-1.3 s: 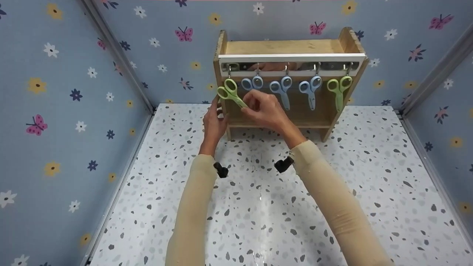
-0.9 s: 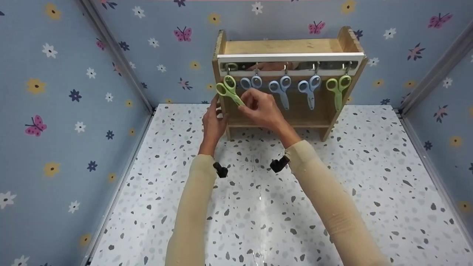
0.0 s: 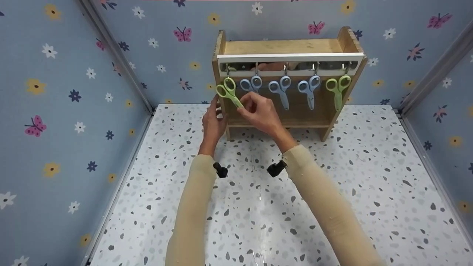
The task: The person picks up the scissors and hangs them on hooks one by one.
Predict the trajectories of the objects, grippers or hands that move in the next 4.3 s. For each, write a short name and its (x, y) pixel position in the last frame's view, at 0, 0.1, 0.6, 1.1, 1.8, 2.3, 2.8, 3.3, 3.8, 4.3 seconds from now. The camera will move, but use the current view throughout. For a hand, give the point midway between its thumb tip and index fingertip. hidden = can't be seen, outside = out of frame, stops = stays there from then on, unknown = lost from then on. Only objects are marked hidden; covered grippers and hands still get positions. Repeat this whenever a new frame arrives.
right hand: (235, 104) (235, 104) (234, 105) (233, 106) (229, 107) (229, 106) (232, 105) (236, 107) (240, 110) (248, 113)

